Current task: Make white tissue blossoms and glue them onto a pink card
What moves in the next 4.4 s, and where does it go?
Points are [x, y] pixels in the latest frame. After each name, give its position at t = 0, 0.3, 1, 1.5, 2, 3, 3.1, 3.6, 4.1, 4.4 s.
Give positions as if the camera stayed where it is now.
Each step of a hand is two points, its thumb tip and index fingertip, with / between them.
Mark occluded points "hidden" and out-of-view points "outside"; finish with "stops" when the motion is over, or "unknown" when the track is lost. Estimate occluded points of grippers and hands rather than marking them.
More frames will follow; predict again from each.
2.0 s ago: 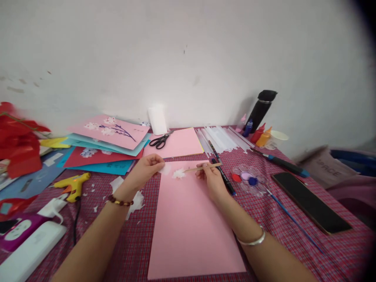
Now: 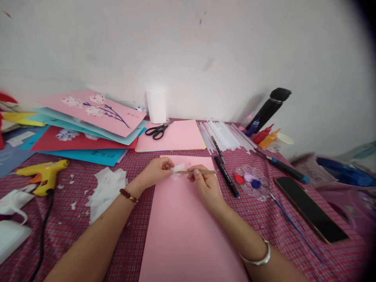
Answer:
small white tissue piece: [175, 173] [174, 170] [175, 171] [176, 169] [179, 169] stops
right hand: [195, 170]/[188, 172] [189, 175]/[181, 175] [199, 170]/[191, 174] [192, 170]/[184, 172] [200, 167]/[193, 171] [199, 165]/[192, 168] [201, 165]/[194, 168] [199, 164]/[191, 167] [200, 168]/[193, 171] [195, 172]/[188, 173]

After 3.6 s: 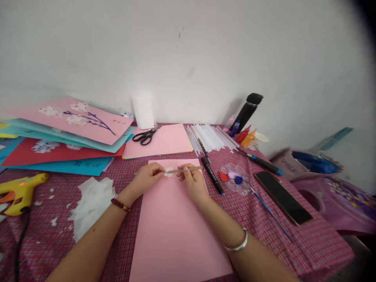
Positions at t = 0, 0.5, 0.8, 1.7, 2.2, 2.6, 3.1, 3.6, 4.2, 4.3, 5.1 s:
wooden stick: [183, 170] [186, 174] [182, 176] [189, 172] [184, 172] [196, 167] [193, 170] [192, 170] [193, 171] [193, 169] [186, 170]
small white tissue piece: hidden hidden hidden hidden hidden hidden hidden [110, 202] [101, 192] [118, 188] [156, 177]
left hand: [162, 174]/[165, 174] [162, 173]/[164, 175] [162, 172]/[164, 175] [165, 171]/[162, 177] [166, 164]/[164, 175] [144, 160]/[145, 158] [98, 222]/[100, 218] [111, 205]/[107, 206] [97, 192]/[93, 196] [116, 190]/[110, 193] [155, 175]/[159, 176]
right hand: [185, 166]/[178, 170] [185, 170]/[179, 174] [181, 175]/[175, 176] [187, 169]/[182, 172] [183, 169]/[178, 172] [197, 162]/[192, 166] [193, 165]/[189, 169] [193, 166]/[188, 169] [192, 165]/[188, 169] [193, 165]/[188, 169] [185, 167]/[180, 170]

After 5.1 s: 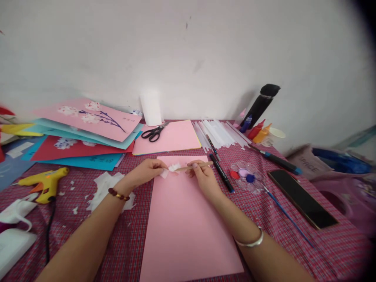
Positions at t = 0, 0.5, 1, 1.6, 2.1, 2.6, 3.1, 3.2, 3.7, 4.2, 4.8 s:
wooden stick: [194, 166] [194, 166] [193, 169] [188, 172] [200, 166] [193, 167] [191, 166] [193, 165] stops
small white tissue piece: [164, 173] [172, 173] [176, 170] [173, 169] [174, 169] hidden hidden hidden hidden hidden hidden
left hand: [163, 171]/[167, 172] [172, 171]/[172, 173] [173, 170]/[174, 172] [171, 163]/[173, 165] [171, 162]/[171, 163] [114, 160]/[113, 165] [116, 210]/[117, 214] [121, 209]/[121, 212] [124, 212]/[125, 216] [113, 210]/[115, 213] [118, 205]/[119, 207]
right hand: [193, 163]/[188, 166] [194, 162]/[189, 166] [193, 166]/[187, 169] [185, 173]/[178, 173] [200, 162]/[194, 166] [191, 164]/[187, 168] [192, 162]/[188, 165] [195, 161]/[190, 164] [198, 162]/[193, 166] [195, 162]/[190, 165] [194, 161]/[190, 165]

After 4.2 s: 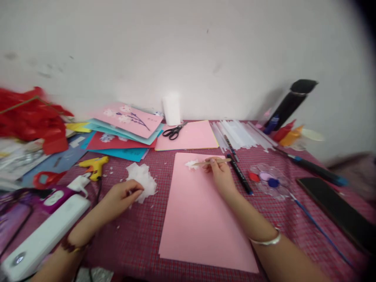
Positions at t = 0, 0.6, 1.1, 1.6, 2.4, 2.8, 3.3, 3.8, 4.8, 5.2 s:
wooden stick: [211, 162] [212, 162] [212, 162] [210, 161] [212, 161] [220, 161] [210, 165] [209, 165] [214, 162] [215, 162]
small white tissue piece: hidden [145, 187] [126, 184] [190, 167] [197, 167] [196, 166] [194, 166] stops
left hand: [140, 192]/[141, 196] [144, 189]/[144, 191] [125, 186]/[122, 188] [187, 166]/[188, 169] [192, 166]/[192, 169] [192, 165]/[192, 167] [192, 164]/[193, 165] [186, 161]/[190, 160] [186, 162]/[192, 163] [189, 163]/[189, 164]
right hand: [211, 159]/[206, 162] [211, 159]/[206, 162] [210, 160]/[206, 162] [211, 157]/[206, 161] [212, 157]/[207, 160] [220, 157]/[214, 161] [209, 163]/[203, 165] [206, 163]/[201, 166] [214, 158]/[209, 162] [215, 158]/[211, 163]

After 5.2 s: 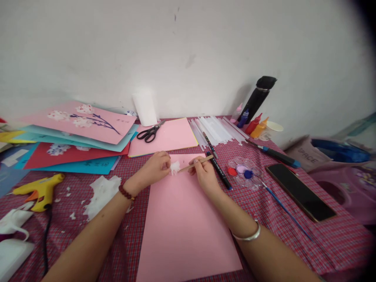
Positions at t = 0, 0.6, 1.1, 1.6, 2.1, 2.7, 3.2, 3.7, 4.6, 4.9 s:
wooden stick: [195, 164] [194, 162] [194, 163] [194, 163] [194, 163] [195, 163] [193, 163] [193, 163] [186, 170] [181, 172]
small white tissue piece: hidden hidden hidden [102, 230] [90, 223] [93, 222] [165, 173] [166, 175] [172, 169] [172, 167]
left hand: [169, 168]/[169, 169] [171, 164]/[172, 169] [107, 190]/[110, 191] [110, 235]/[105, 228] [81, 225]/[89, 227] [88, 223]/[83, 229] [162, 172]/[164, 175] [166, 172]/[170, 170] [171, 168]/[173, 165] [170, 164]/[172, 163]
right hand: [195, 160]/[191, 165] [193, 158]/[189, 162] [192, 160]/[189, 163] [192, 160]/[188, 163] [192, 160]/[188, 164] [192, 160]/[188, 164] [193, 159]/[189, 163] [193, 159]/[189, 163] [181, 170]/[176, 171] [178, 173]/[173, 174]

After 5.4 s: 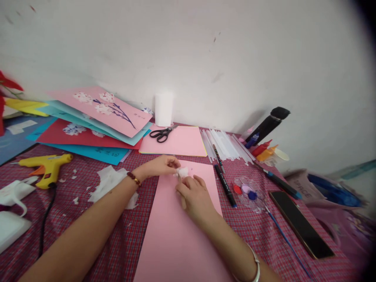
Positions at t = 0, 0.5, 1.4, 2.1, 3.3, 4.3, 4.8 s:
wooden stick: [184, 184] [197, 182] [193, 179] [197, 174] stops
right hand: [182, 191]/[177, 192] [193, 180]/[187, 180] [189, 179]/[184, 178] [196, 172]/[190, 173] [199, 169]/[193, 172] [197, 171]/[191, 173] [197, 171]/[190, 172]

